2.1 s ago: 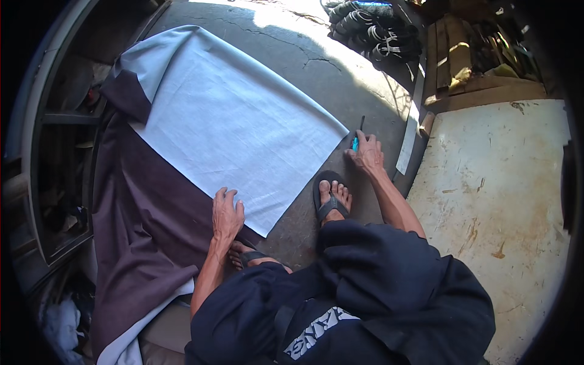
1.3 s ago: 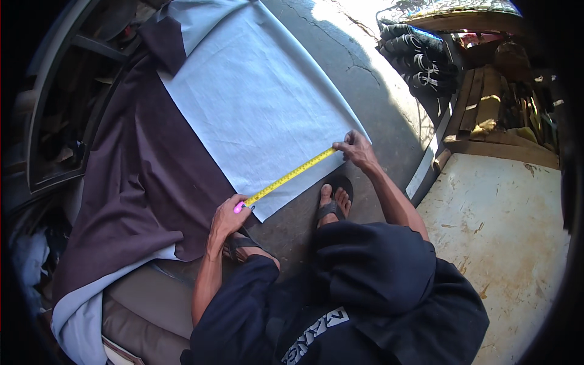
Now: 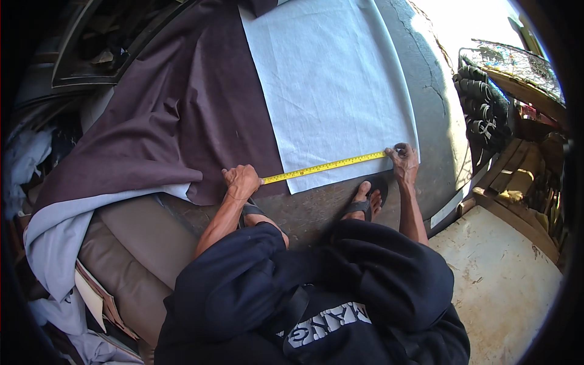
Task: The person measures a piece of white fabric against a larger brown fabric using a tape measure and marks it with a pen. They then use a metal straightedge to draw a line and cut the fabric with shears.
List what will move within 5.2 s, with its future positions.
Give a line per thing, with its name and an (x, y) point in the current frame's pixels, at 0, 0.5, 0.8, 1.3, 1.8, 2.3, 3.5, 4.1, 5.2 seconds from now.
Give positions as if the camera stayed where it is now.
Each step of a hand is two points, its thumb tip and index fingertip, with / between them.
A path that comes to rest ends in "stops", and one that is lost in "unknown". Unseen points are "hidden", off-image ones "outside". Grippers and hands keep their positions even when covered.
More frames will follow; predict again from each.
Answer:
turquoise and pink tape measure: (252, 182) (251, 181) (248, 181) (249, 181) (253, 180) hidden (246, 153) (249, 158) (211, 154)
black marker pen: hidden hidden hidden (411, 207) (420, 160) (404, 167) (402, 118) (413, 109) (423, 81)
brown fabric with white backing: (292, 100) (292, 100) (292, 100) (292, 100) (292, 100) (292, 100) (292, 100) (303, 81) (302, 94)
right hand: (388, 150)/(397, 148) (387, 150)/(396, 148) (411, 185)/(418, 187) (402, 198)/(409, 195) (404, 155)/(404, 152) (398, 158)/(398, 156) (397, 121)/(410, 118) (410, 109)/(416, 109) (418, 94)/(421, 84)

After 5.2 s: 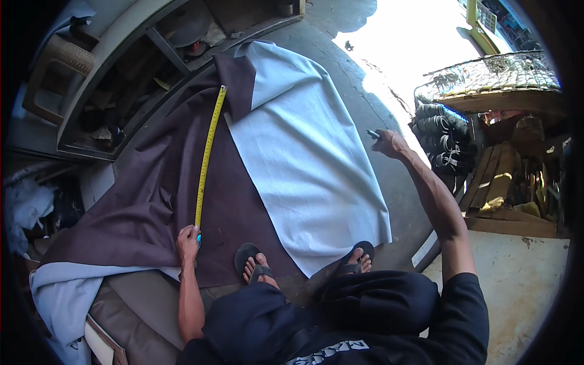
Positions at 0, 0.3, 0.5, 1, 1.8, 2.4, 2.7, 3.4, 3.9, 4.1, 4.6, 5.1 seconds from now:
turquoise and pink tape measure: (197, 238) (196, 139) (199, 130) stops
black marker pen: (375, 135) (276, 84) (271, 76) (347, 71) (379, 210) (388, 210) (394, 212) (343, 100) (335, 87) (345, 86) (395, 207) (397, 220)
brown fabric with white backing: (278, 173) (278, 173) (270, 169) (301, 165) (277, 170) (280, 162) (282, 162) (277, 167) (276, 162) (283, 162) (283, 168) (281, 172)
left hand: (195, 227)/(196, 231) (201, 131)/(201, 137) (206, 115)/(206, 125) (202, 114)/(199, 125) (253, 115)/(249, 115) (253, 127)/(249, 128) (255, 125)/(251, 127) (243, 111)/(240, 113) (238, 113)/(239, 114) (241, 111)/(243, 113) (274, 165)/(271, 167) (306, 246)/(300, 246)
right hand: (370, 151)/(372, 140) (281, 96)/(276, 76) (280, 75)/(279, 75) (339, 79)/(342, 73) (375, 218)/(381, 217) (384, 215)/(388, 212) (389, 219)/(392, 214) (338, 105)/(343, 107) (329, 94)/(337, 97) (338, 90)/(344, 95) (384, 213)/(393, 212) (391, 227)/(395, 227)

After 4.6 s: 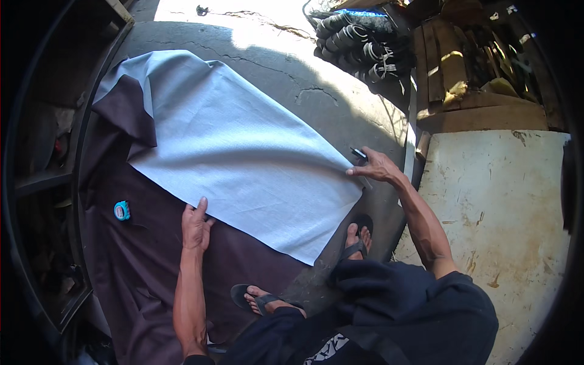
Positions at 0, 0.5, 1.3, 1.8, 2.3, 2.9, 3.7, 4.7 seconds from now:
black marker pen: (360, 154) (370, 164) hidden hidden hidden hidden hidden hidden
brown fabric with white backing: (224, 169) (224, 171) (220, 165) (208, 170) (205, 155) (192, 161) (194, 163) (196, 161)
left hand: (206, 198)/(207, 195) (289, 245)/(285, 245) (228, 211)/(215, 202) (133, 142)/(131, 142) (111, 85)/(105, 81) (96, 27)/(97, 37) (81, 129)/(78, 127) (106, 145)/(99, 143)
right hand: (349, 170)/(359, 158) (365, 173)/(369, 169) (336, 156)/(337, 139) (242, 153)/(231, 133) (258, 161)/(250, 142) (260, 170)/(252, 154) (188, 122)/(176, 110) (153, 51)/(162, 56)

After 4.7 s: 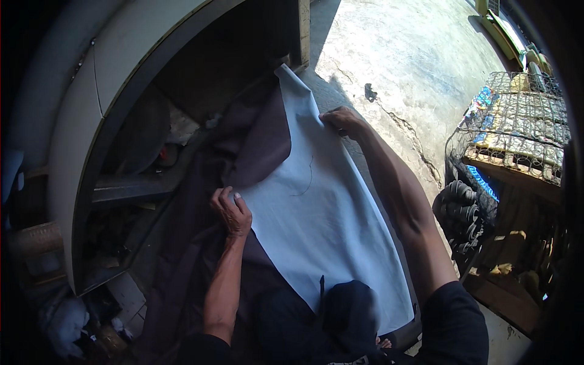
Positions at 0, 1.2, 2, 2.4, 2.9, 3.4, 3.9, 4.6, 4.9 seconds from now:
black marker pen: hidden hidden hidden hidden (417, 315) (418, 303) stops
brown fabric with white backing: (292, 214) (298, 202) (299, 204) (299, 204) (299, 204) (299, 204) (302, 220) (310, 241) (322, 247)
left hand: (236, 194)/(228, 188) (241, 167)/(234, 162) (288, 234)/(284, 213) (288, 218)/(284, 198) (345, 302)/(348, 287) (332, 344)/(343, 338) (339, 320)/(324, 312) (331, 329)/(326, 326) (333, 331)/(323, 334)
right hand: (319, 114)/(324, 124) (348, 155)/(354, 132) (371, 208)/(377, 187) (374, 206)/(383, 185) (397, 297)/(409, 285) (416, 302)/(420, 297) (408, 301)/(417, 295) (406, 301)/(413, 295) (407, 302)/(411, 300)

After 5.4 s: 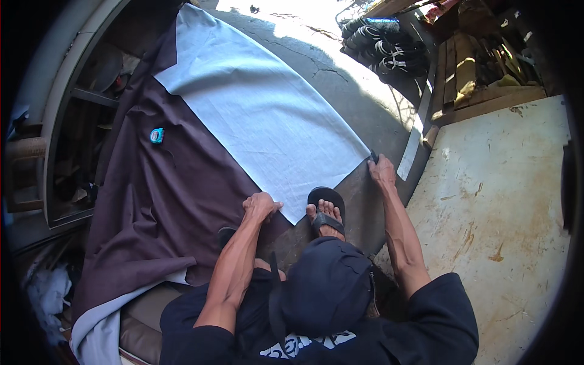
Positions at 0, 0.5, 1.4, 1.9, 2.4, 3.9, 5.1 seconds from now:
brown fabric with white backing: (246, 128) (229, 120) (232, 120) (236, 126) stops
left hand: (284, 211)/(270, 218) (268, 138)/(256, 123) (194, 78)/(182, 71) (310, 121)/(313, 102) (293, 132)/(292, 114) (281, 157)/(275, 138) (158, 150)/(150, 139)
right hand: (369, 163)/(378, 160) (277, 131)/(276, 114) (236, 114)/(230, 98) (320, 171)/(322, 153) (351, 157)/(362, 142) (300, 154)/(298, 136) (373, 171)/(382, 159)

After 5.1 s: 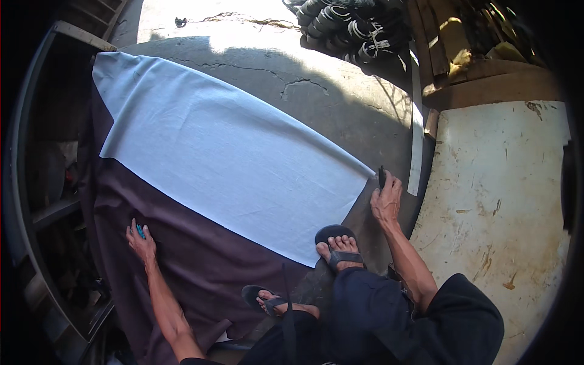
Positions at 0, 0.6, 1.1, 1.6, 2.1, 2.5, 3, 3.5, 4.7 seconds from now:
turquoise and pink tape measure: (140, 231) (283, 241) (279, 255) (302, 251) (307, 260) (300, 250) (293, 262) (283, 266) (246, 250)
black marker pen: (381, 178) (363, 162) (358, 155) (311, 232) (310, 234) (312, 229) (333, 187) (364, 153) (284, 108)
brown fabric with white backing: (210, 164) (215, 164) (226, 177) (228, 235) stops
left hand: (143, 228)/(130, 220) (285, 233)/(279, 233) (281, 246)/(270, 237) (288, 229)/(286, 229) (306, 238)/(299, 236) (314, 246)/(295, 231) (299, 253)/(290, 248) (285, 255)/(284, 257) (245, 237)/(244, 237)
right hand: (377, 185)/(384, 169) (352, 157)/(361, 150) (348, 157)/(356, 152) (298, 236)/(303, 238) (306, 249)/(312, 243) (303, 228)/(312, 233) (327, 193)/(327, 188) (351, 151)/(354, 144) (276, 111)/(288, 97)

